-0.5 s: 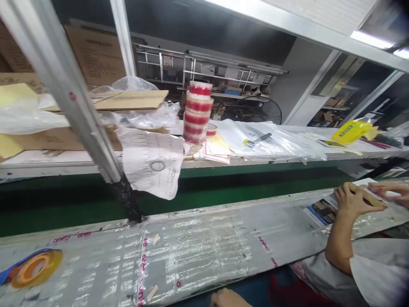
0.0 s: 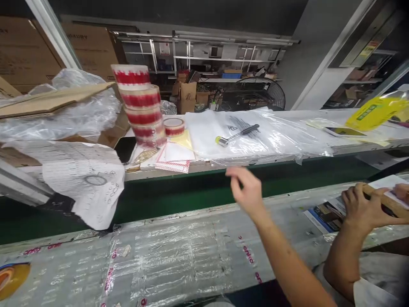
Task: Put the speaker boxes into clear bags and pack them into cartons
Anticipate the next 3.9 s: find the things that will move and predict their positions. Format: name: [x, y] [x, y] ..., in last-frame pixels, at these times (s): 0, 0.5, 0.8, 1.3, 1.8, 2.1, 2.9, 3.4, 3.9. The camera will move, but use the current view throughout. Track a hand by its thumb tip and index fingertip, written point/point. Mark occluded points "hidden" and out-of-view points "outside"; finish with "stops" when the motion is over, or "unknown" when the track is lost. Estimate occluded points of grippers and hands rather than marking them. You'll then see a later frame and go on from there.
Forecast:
clear plastic bag: hidden [238, 137] [232, 138] [230, 159] [225, 198] [220, 197] [244, 279] outside [229, 294]
small black-handled hammer: [236, 135] [235, 136] [235, 134] [258, 129] stops
right hand: [232, 179]/[223, 178] [230, 142]/[226, 139] [227, 139]/[224, 141] [240, 130]/[236, 131] [273, 160]/[280, 164] [258, 175]/[260, 191] [274, 273]/[258, 279] outside [296, 258]/[278, 244]

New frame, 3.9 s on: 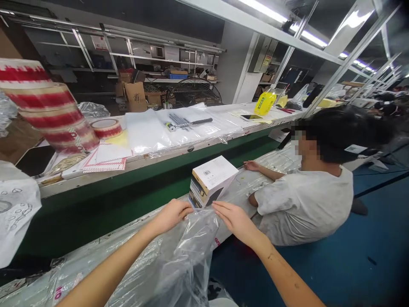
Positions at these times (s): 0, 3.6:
white speaker box: [213, 181] [192, 201]
clear plastic bag: [176, 260] [191, 196]
left hand: [196, 208]/[193, 218] [146, 182]/[146, 189]
right hand: [218, 210]/[209, 206] [194, 161]/[189, 166]

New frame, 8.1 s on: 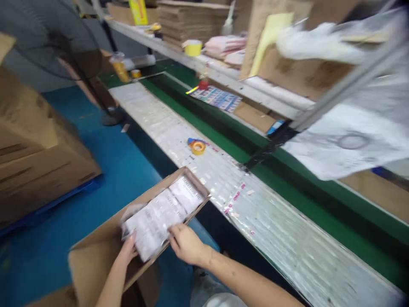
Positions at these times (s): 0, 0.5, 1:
right hand: [172, 239]/[169, 234] [401, 290]/[378, 281] outside

